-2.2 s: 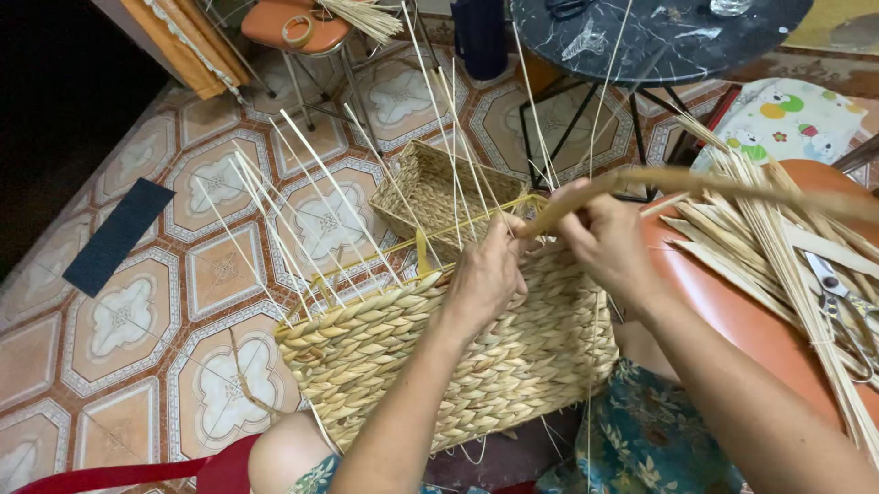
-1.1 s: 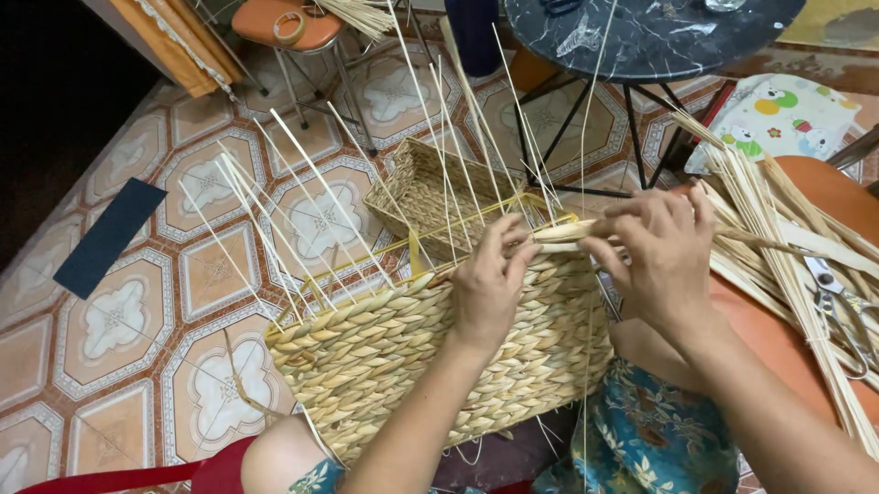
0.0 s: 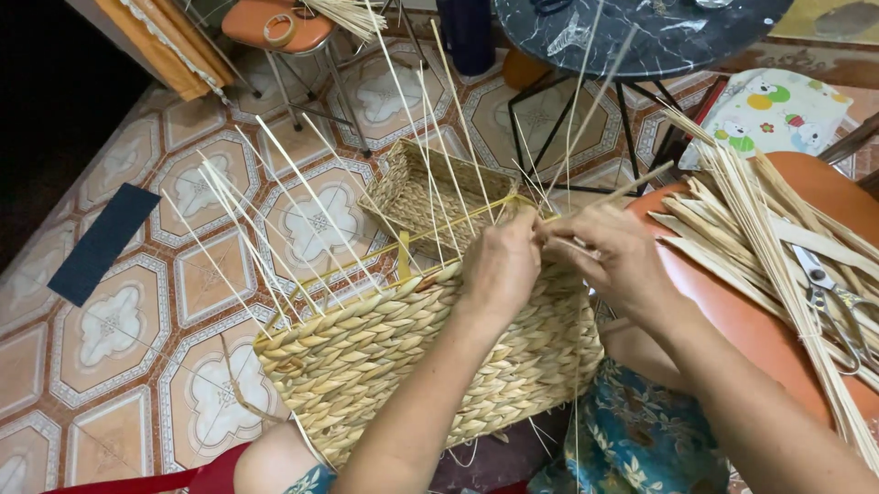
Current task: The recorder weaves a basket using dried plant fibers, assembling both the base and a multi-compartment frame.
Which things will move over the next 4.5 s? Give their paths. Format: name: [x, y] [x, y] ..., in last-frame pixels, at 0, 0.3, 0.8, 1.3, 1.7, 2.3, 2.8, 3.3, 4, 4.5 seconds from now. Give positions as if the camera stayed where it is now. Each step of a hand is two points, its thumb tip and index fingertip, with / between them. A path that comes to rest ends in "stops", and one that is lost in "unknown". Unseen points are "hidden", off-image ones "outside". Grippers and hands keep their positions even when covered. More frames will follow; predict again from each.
dried fiber weaving strand: [584, 226] [580, 258] [576, 254] [595, 241] [577, 220] [641, 219] [609, 268] [569, 239] [554, 233] [567, 245]
left hand: [530, 232]/[534, 234] [535, 230]/[536, 229] [537, 239]/[523, 210] [563, 252]/[556, 234] [554, 235]/[549, 230] [555, 243]/[551, 242] [535, 267]/[550, 255] [535, 265]/[534, 255] [526, 264]/[523, 257] [555, 276]/[524, 241]
right hand: [553, 250]/[549, 229] [576, 229]/[596, 213] [591, 229]/[615, 219] [629, 257]/[626, 225] [569, 236]/[572, 232] [715, 220]/[710, 202] [606, 254]/[600, 231] [579, 212]/[546, 193] [549, 234]/[534, 232] [574, 209]/[591, 205]

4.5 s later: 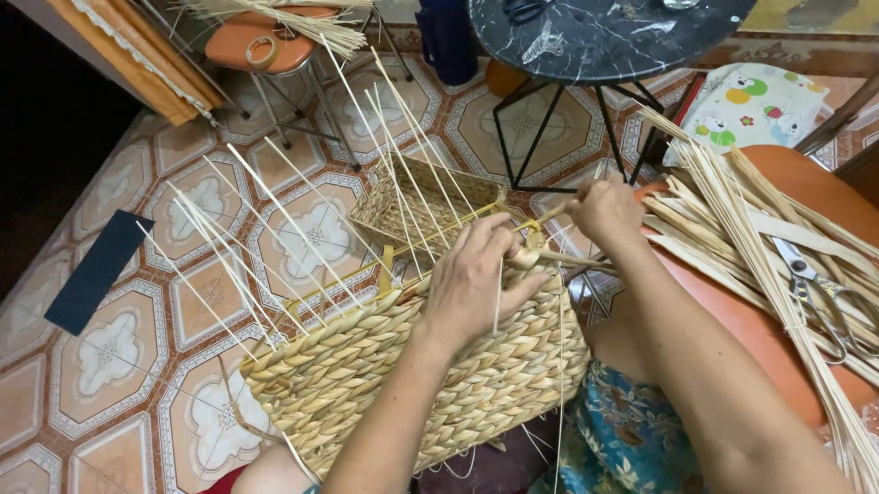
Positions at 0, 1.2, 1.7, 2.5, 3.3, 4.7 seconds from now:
dried fiber weaving strand: [556, 247] [631, 140] [580, 181] [593, 226] [564, 231] [566, 246]
left hand: [542, 279]/[510, 247] [581, 214]/[572, 215] [633, 304]/[638, 274] [537, 232]/[529, 232] [540, 241]/[525, 245] [501, 223]/[527, 227]
right hand: [563, 210]/[580, 205] [703, 77]/[706, 74] [621, 130]/[609, 122] [679, 204]/[658, 203] [583, 239]/[583, 221] [569, 220]/[563, 214]

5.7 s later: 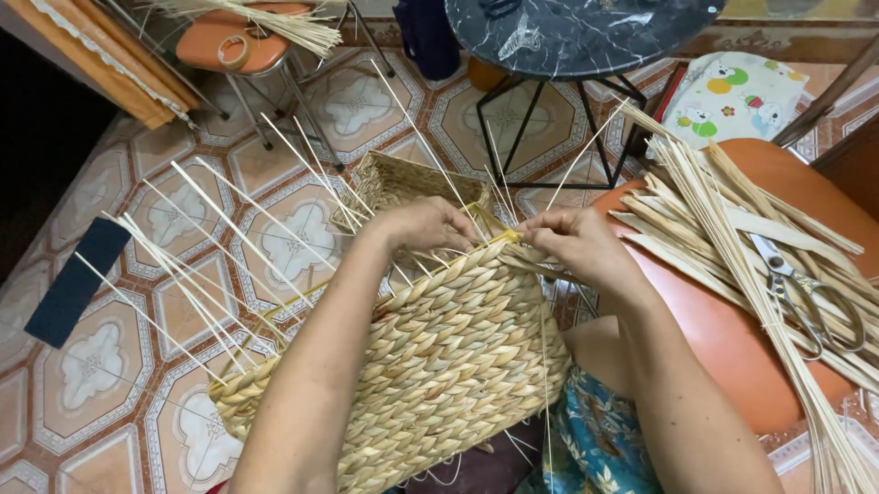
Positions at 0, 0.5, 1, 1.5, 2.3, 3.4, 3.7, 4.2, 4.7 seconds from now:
dried fiber weaving strand: [533, 258] [525, 256] [517, 235] [508, 227] [503, 232] [544, 258] [529, 269] stops
left hand: [468, 254]/[477, 243] [411, 243]/[407, 230] [445, 257]/[461, 258] [448, 256]/[454, 255] [487, 242]/[468, 230] [517, 272]/[506, 266] [509, 268]/[504, 260] [511, 277]/[495, 267] [510, 274]/[487, 254]
right hand: [533, 233]/[521, 234] [520, 234]/[512, 234] [538, 231]/[528, 216] [512, 229]/[507, 221] [514, 223]/[512, 219] [584, 215]/[568, 207] [537, 248]/[529, 241] [527, 258]/[516, 257] [528, 258]/[512, 260]

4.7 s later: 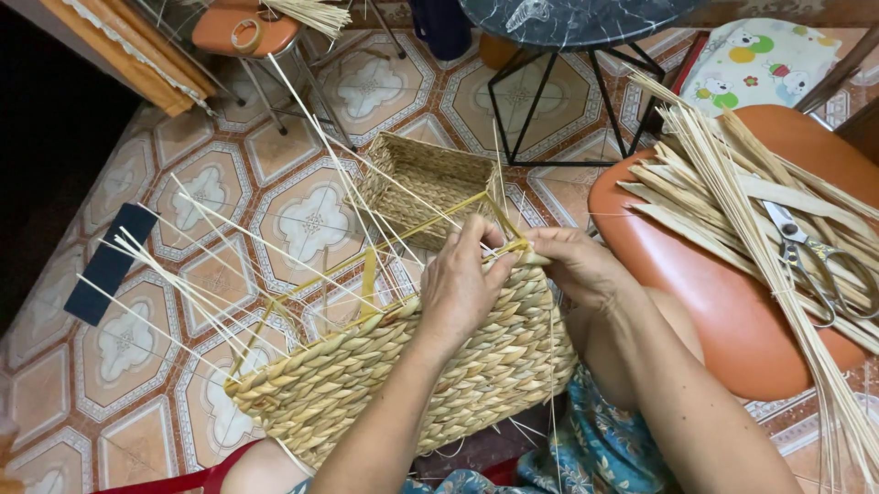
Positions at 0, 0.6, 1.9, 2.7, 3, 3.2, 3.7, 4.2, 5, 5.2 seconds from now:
dried fiber weaving strand: [530, 257] [534, 256] [516, 239] [511, 240] hidden hidden hidden hidden hidden hidden
left hand: [512, 259]/[488, 239] [514, 256]/[491, 239] [497, 244]/[493, 239] [490, 240]/[490, 223] [505, 259]/[486, 240] [499, 250]/[491, 242] [492, 251]/[484, 253] [482, 230]/[488, 244] [476, 245]/[482, 246] [468, 253]/[472, 256]
right hand: [532, 242]/[516, 244] [535, 234]/[517, 241] [531, 237]/[526, 211] [520, 237]/[518, 226] [548, 222]/[545, 215] [532, 248]/[525, 244] [502, 256]/[516, 246] [511, 264]/[497, 249] [527, 238]/[529, 220] [521, 239]/[511, 214]

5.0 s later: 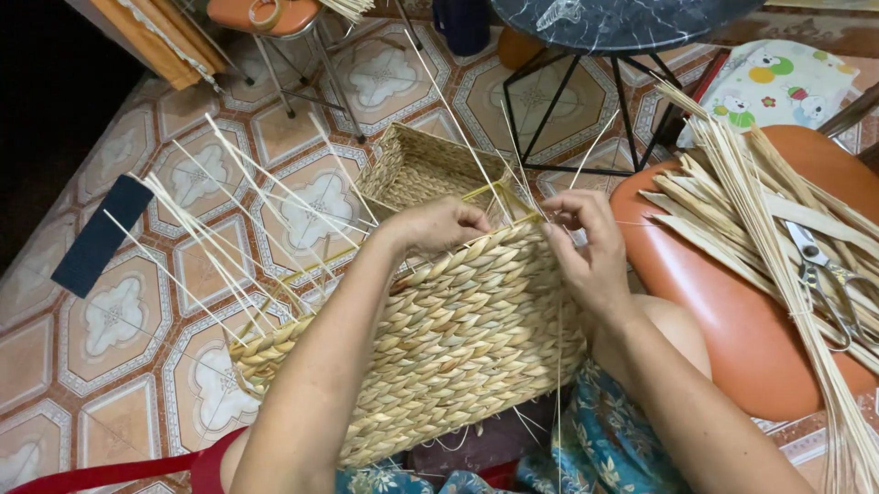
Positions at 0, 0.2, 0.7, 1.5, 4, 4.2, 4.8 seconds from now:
large unfinished woven basket: [415, 335] [411, 340] [430, 330] [517, 301] [409, 347] [413, 343] [409, 352]
metal scissors: [814, 262] [814, 262] [814, 262] hidden [671, 235] [466, 325] [362, 337]
left hand: [485, 241]/[490, 242] [477, 247]/[480, 251] [278, 287]/[254, 267] [352, 323]/[357, 302] [312, 359]/[274, 355] [294, 353]/[284, 352] [286, 357]/[277, 355]
right hand: [542, 233]/[546, 216] [533, 236]/[526, 210] [546, 229]/[537, 203] [680, 219]/[680, 186] [656, 301]/[636, 252] [505, 358]/[475, 304] [411, 350]/[368, 319]

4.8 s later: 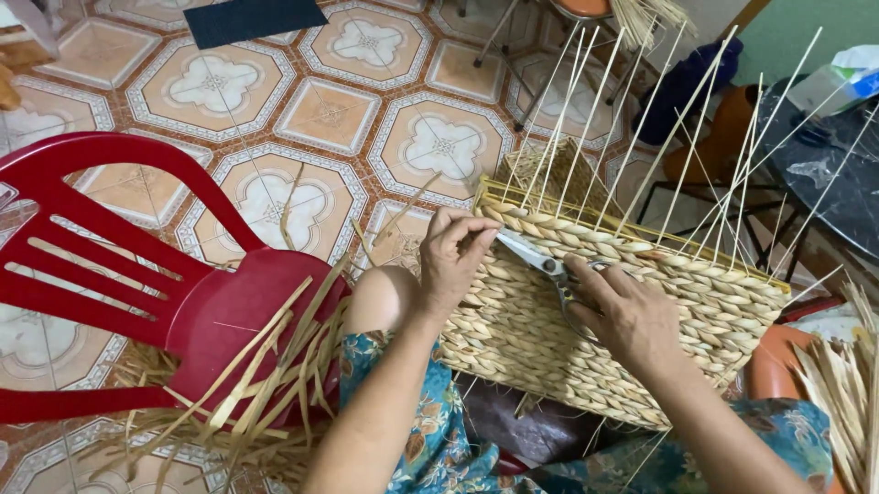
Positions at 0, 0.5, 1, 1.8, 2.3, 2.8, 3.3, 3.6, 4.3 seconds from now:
large unfinished woven basket: [610, 310] [606, 304] [611, 302] [616, 281] [628, 290] [614, 296] [639, 293] [619, 286] [619, 293]
metal scissors: [552, 268] [563, 278] [531, 268] [539, 323] [537, 318] [683, 399] [839, 485] [717, 445] [680, 413]
left hand: [493, 230]/[491, 222] [473, 244]/[470, 219] [478, 233]/[471, 230] [473, 282]/[467, 276] [461, 258]/[456, 247] [472, 251]/[466, 233] [616, 325]/[625, 315] [671, 358]/[680, 347] [667, 352]/[663, 345]
right hand: [572, 310]/[571, 259] [579, 322]/[583, 266] [550, 312]/[549, 260] [558, 363]/[552, 308] [559, 358]/[558, 309] unknown

